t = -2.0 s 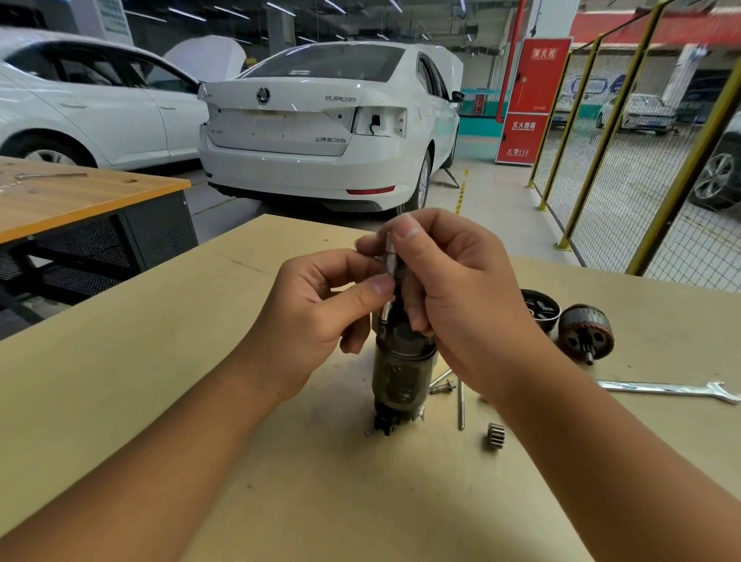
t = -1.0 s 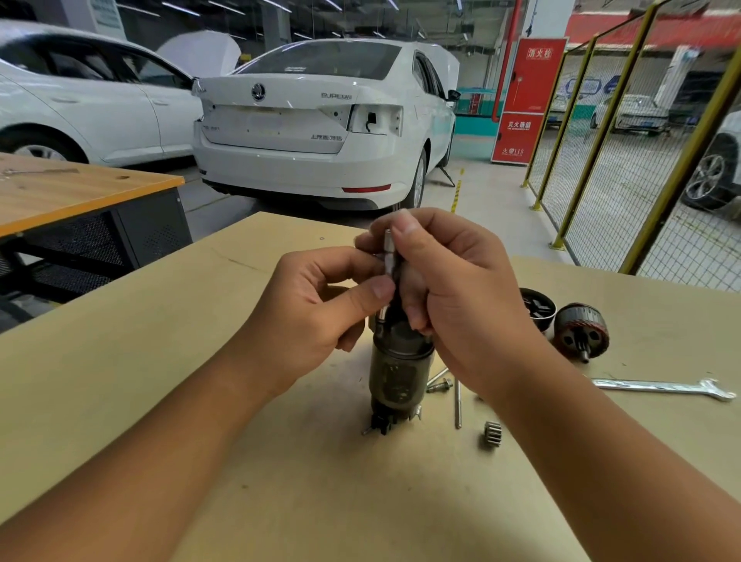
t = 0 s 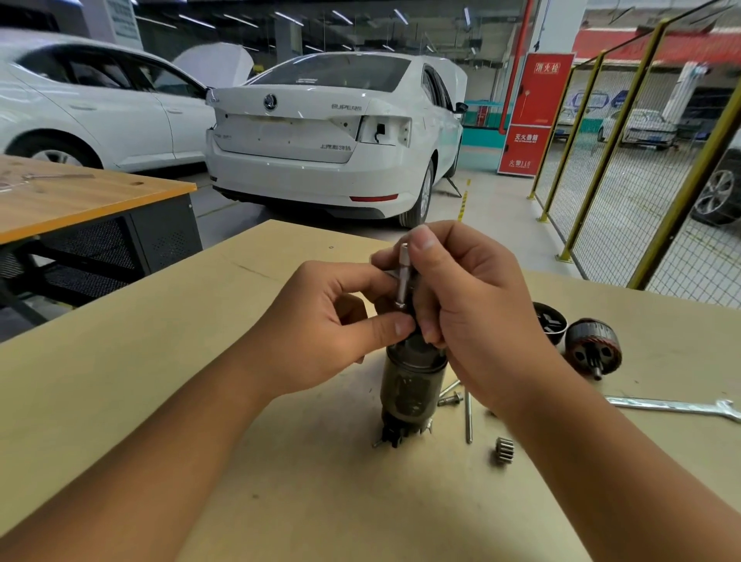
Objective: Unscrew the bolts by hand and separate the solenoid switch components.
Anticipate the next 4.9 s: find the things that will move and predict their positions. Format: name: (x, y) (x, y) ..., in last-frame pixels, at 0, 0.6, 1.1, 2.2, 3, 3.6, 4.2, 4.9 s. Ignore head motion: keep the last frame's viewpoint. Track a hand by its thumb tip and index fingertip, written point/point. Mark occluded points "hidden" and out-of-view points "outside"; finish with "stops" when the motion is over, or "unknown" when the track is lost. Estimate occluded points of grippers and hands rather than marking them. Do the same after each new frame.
left hand: (409, 323)/(413, 308) (405, 316)/(408, 305) (407, 304)/(407, 303) (399, 302)/(408, 301) (401, 306)/(415, 302) (410, 311)/(408, 308) (402, 311)/(411, 308) (399, 303)/(414, 302)
right hand: (417, 232)/(396, 262) (402, 239)/(396, 258) (411, 237)/(395, 257) (415, 235)/(394, 257) (415, 233)/(390, 253) (401, 236)/(399, 260) (413, 235)/(394, 255) (416, 239)/(390, 256)

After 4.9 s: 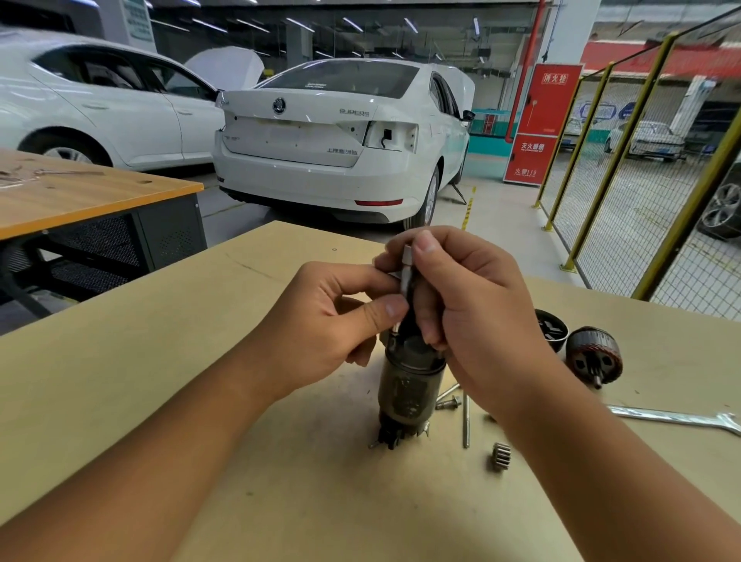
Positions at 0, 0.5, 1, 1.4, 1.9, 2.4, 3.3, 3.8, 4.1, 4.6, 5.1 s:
right hand: (417, 241)/(391, 258) (407, 240)/(400, 255) (416, 236)/(399, 259) (421, 235)/(394, 265) (397, 243)/(403, 255) (401, 239)/(392, 266) (418, 232)/(392, 259) (407, 239)/(395, 260) (413, 234)/(390, 260) (405, 240)/(399, 260) (406, 238)/(388, 260)

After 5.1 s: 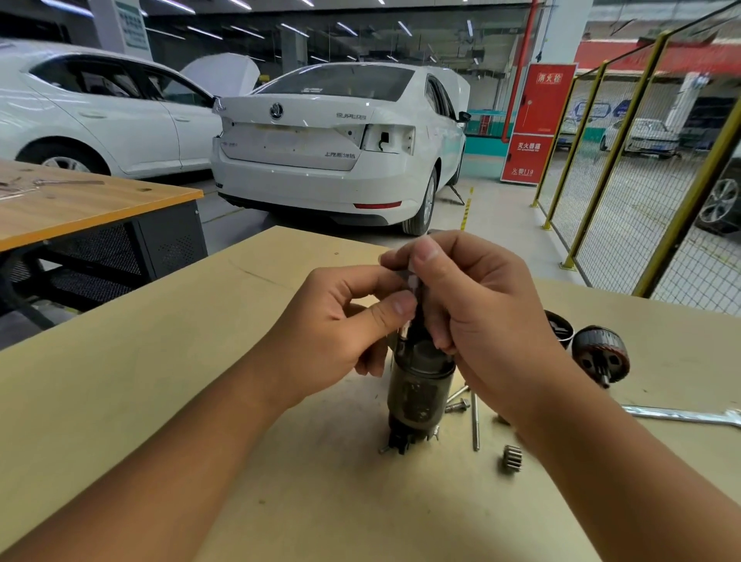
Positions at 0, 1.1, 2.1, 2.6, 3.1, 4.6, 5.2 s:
left hand: (411, 298)/(420, 303) (413, 309)/(418, 305) (413, 312)/(413, 312) (418, 310)/(419, 309) (407, 306)/(422, 312) (411, 306)/(423, 311) (417, 318)/(412, 310)

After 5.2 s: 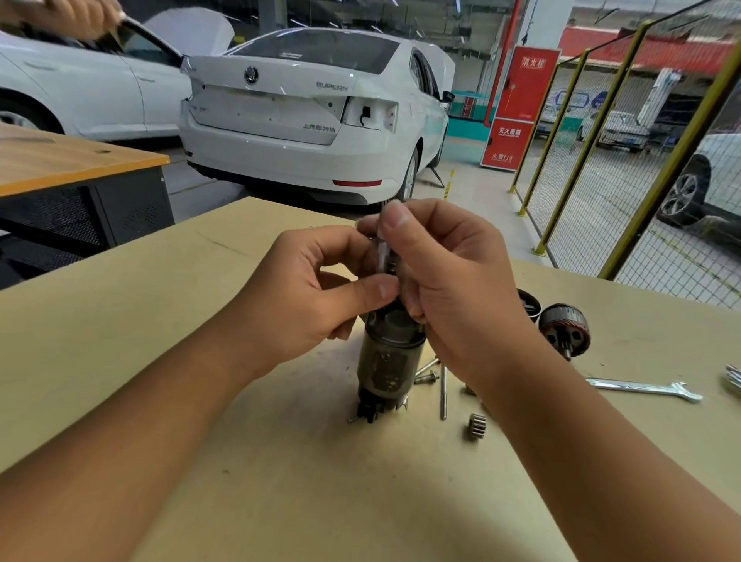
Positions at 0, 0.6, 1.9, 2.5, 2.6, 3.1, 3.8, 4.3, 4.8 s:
left hand: (390, 288)/(386, 281) (387, 281)/(391, 277) (393, 287)/(391, 276) (381, 282)/(401, 269) (378, 279)/(400, 272) (385, 290)/(398, 281) (388, 289)/(388, 279) (385, 289)/(393, 282) (385, 287)/(395, 284)
right hand: (389, 211)/(376, 236) (399, 210)/(379, 220) (384, 232)/(379, 222) (397, 214)/(378, 224) (403, 211)/(372, 219) (388, 213)/(385, 226) (386, 218)/(381, 221) (397, 206)/(392, 222) (388, 215)/(390, 229)

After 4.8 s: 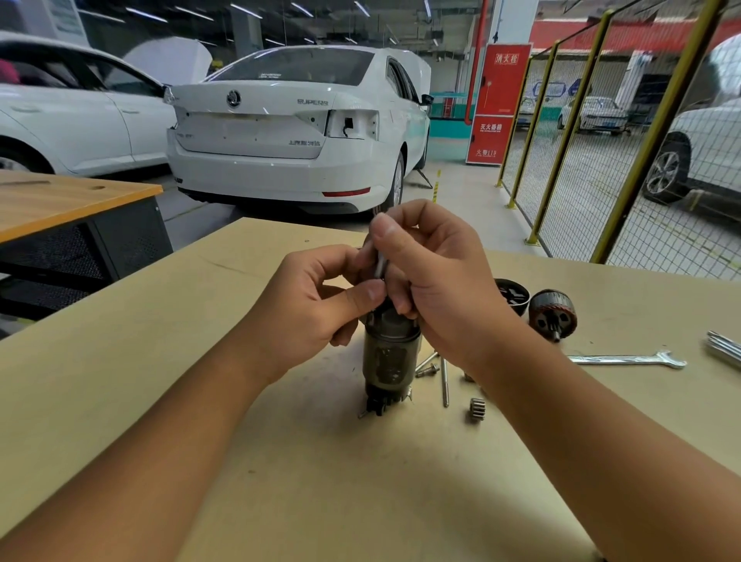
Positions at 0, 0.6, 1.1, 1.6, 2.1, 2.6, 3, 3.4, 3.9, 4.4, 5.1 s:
left hand: (379, 288)/(388, 285) (378, 286)/(393, 289) (377, 303)/(387, 300) (373, 301)/(380, 290) (372, 307)/(381, 302) (376, 292)/(388, 292) (378, 290)/(385, 293) (376, 286)/(383, 285) (373, 281)/(389, 289) (378, 293)/(384, 291) (379, 292)/(383, 283)

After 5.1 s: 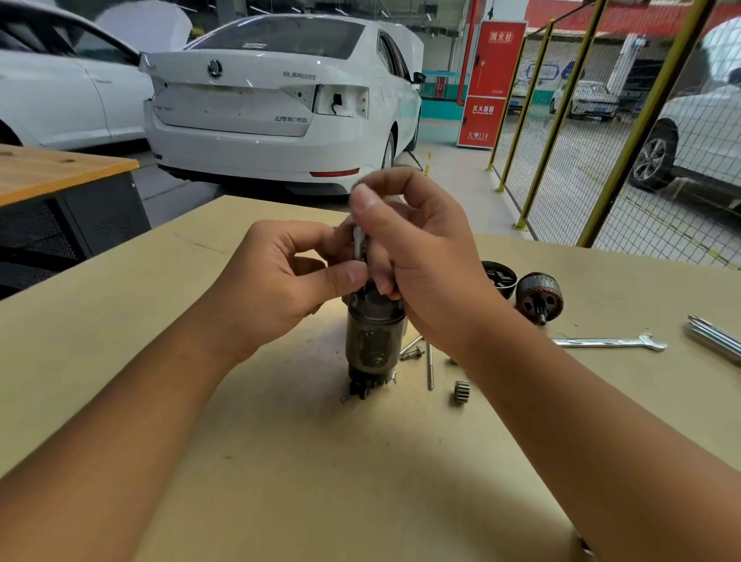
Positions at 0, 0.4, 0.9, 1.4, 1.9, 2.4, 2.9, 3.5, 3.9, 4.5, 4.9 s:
left hand: (363, 273)/(367, 263) (362, 272)/(371, 252) (365, 274)/(367, 261) (357, 268)/(361, 257) (358, 269)/(370, 263) (362, 265)/(369, 273) (358, 260)/(371, 263) (358, 263)/(373, 269) (357, 255)/(368, 270) (356, 269)/(363, 272) (359, 263)/(369, 274)
right hand: (356, 200)/(354, 207) (362, 201)/(348, 207) (355, 204)/(357, 214) (371, 198)/(346, 208) (367, 192)/(351, 207) (365, 194)/(354, 211) (370, 191)/(347, 202) (367, 194)/(353, 210) (370, 193)/(356, 200) (359, 206)/(347, 205) (358, 202)/(357, 210)

